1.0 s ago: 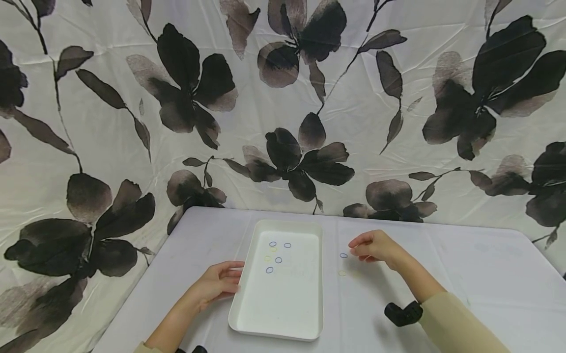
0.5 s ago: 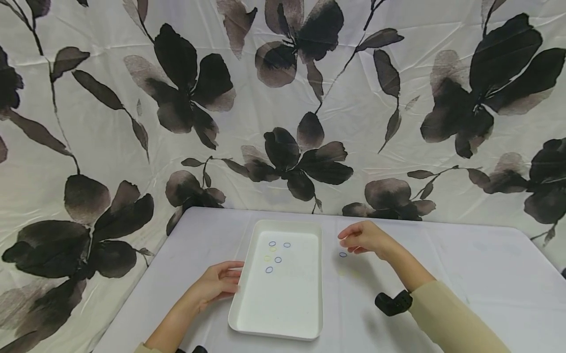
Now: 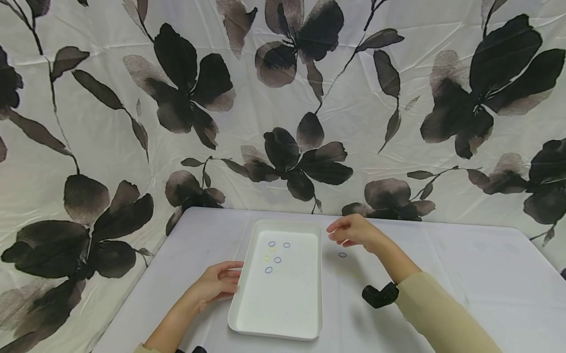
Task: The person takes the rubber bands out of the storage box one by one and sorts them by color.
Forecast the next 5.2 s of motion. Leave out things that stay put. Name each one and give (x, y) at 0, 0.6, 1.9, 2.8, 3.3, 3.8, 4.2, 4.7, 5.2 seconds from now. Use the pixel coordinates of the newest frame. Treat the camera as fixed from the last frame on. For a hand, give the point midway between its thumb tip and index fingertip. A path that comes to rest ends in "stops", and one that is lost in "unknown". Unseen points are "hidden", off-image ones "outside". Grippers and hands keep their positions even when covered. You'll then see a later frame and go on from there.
right hand: (320, 234) (306, 230) (280, 237) (279, 242) (279, 245) (277, 244) (280, 244) (282, 243) (285, 238)

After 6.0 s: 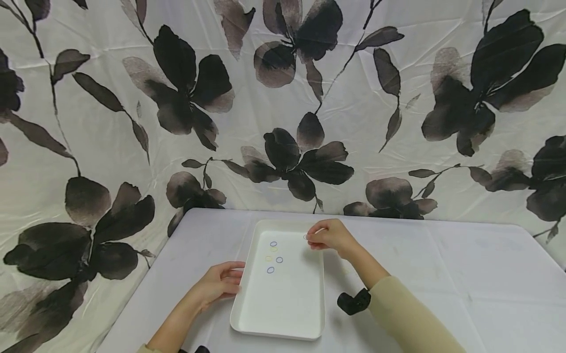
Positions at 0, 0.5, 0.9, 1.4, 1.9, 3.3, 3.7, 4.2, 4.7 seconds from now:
blue rubber band: (306, 237) (322, 238) (334, 240) (346, 244) (353, 251) (357, 256) stops
right hand: (299, 236) (315, 235) (326, 238) (337, 242) (343, 249) (346, 246) (338, 233) (315, 231) (294, 242)

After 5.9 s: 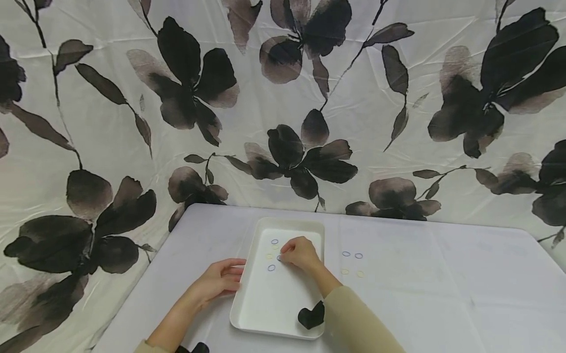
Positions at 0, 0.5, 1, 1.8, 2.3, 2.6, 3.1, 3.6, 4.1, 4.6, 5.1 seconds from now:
blue rubber band: (280, 258) (279, 258) (280, 260) (283, 252) (290, 249) (292, 248) (297, 246) (308, 242) (321, 242) (335, 240) (348, 242)
right hand: (273, 254) (273, 256) (273, 258) (276, 252) (282, 247) (284, 248) (289, 246) (300, 241) (313, 239) (326, 237) (340, 239)

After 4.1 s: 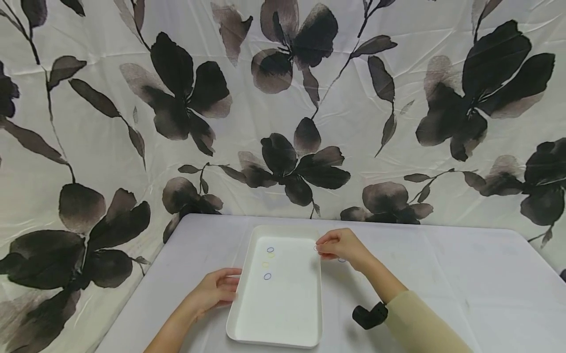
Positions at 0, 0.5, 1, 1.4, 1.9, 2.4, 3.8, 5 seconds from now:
blue rubber band: (317, 247) (330, 245) (343, 247) (356, 252) (364, 256) stops
right hand: (308, 245) (321, 242) (335, 244) (347, 249) (355, 254) (356, 256) (352, 248) (317, 235)

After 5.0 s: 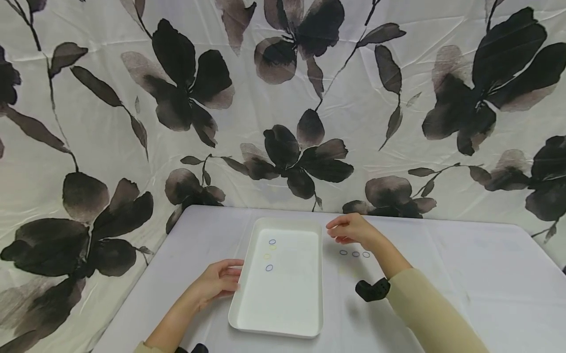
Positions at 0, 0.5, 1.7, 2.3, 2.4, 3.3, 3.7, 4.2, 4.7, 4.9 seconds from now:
blue rubber band: (269, 268) (269, 268) (269, 268) (269, 268) (269, 268) (269, 270) (270, 267) (273, 263) (277, 256) (280, 255)
right hand: (320, 229) (300, 233) (271, 254) (263, 262) (263, 264) (263, 268) (265, 264) (266, 260) (269, 253) (272, 252)

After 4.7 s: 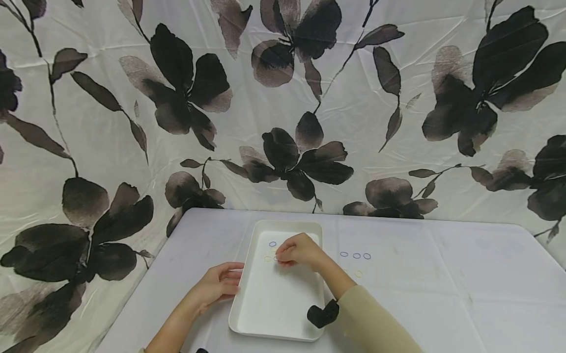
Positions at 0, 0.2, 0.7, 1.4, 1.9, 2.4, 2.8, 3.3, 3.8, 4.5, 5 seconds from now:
blue rubber band: (277, 259) (279, 257) (286, 253) (298, 249) (307, 249) (315, 249) (324, 249) (338, 253) (354, 257) (369, 265) (370, 272)
right hand: (269, 256) (272, 255) (278, 250) (290, 247) (299, 247) (308, 247) (316, 246) (331, 250) (346, 255) (359, 261) (359, 269)

